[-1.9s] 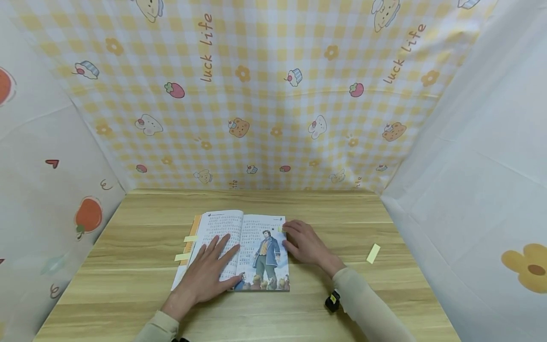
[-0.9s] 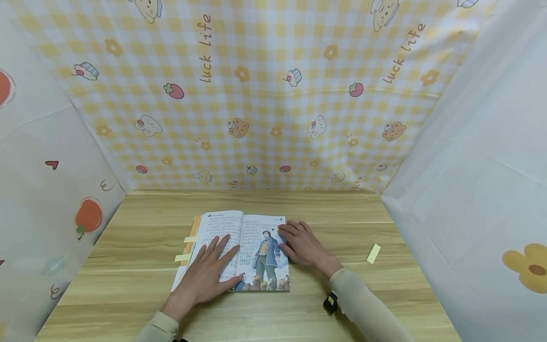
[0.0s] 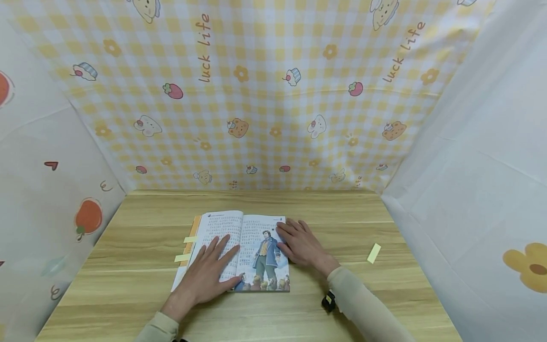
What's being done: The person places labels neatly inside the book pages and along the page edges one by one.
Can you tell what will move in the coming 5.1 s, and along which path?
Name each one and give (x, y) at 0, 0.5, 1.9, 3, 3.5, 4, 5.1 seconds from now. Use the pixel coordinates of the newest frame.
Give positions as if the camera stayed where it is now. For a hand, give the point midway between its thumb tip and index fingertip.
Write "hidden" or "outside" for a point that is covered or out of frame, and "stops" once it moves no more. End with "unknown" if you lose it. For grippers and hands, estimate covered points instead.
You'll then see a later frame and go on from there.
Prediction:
right hand: (273, 237) (273, 237) (278, 240) (287, 245) (289, 255) (281, 271) (277, 281)

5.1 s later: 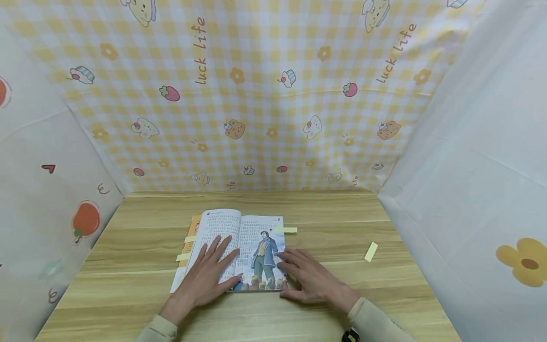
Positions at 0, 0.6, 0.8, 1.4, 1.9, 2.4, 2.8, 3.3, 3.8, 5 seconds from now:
yellow sticky label: (286, 230) (286, 230) (286, 230) (286, 230) (286, 230) (286, 230) (286, 230) (281, 222) (268, 216) (234, 213)
right hand: (275, 280) (275, 280) (276, 281) (280, 282) (281, 280) (278, 275) (274, 271) (270, 271) (262, 272) (244, 277)

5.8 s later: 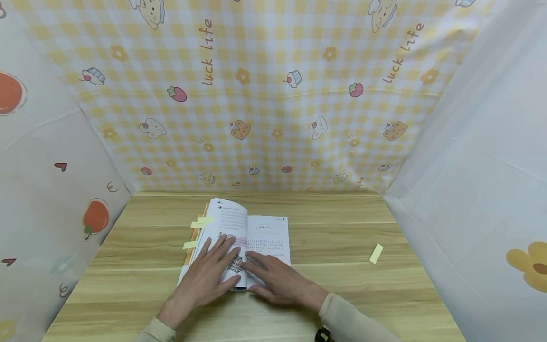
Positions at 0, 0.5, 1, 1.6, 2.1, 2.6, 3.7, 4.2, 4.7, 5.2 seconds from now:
right hand: (242, 279) (240, 283) (240, 284) (248, 282) (263, 275) (279, 271) (326, 258) (347, 253) (362, 250) (372, 250)

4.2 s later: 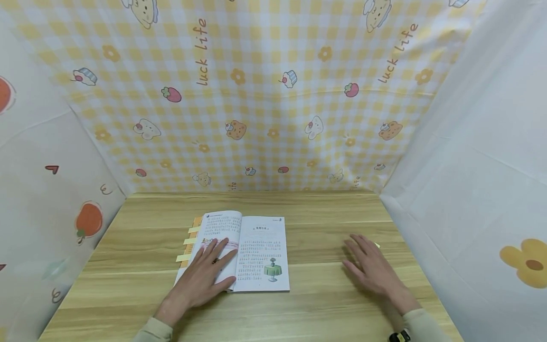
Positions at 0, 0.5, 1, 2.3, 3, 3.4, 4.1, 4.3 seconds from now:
right hand: (344, 253) (359, 249) (369, 249) (369, 253) (370, 254) (370, 253) stops

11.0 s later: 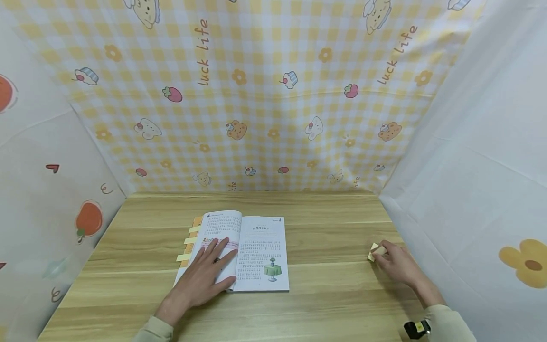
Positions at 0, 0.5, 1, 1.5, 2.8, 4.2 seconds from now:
yellow sticky label: (378, 251) (378, 250) (377, 252) (376, 251) (351, 248) (318, 251)
right hand: (371, 256) (371, 257) (370, 257) (370, 257) (344, 251) (310, 255)

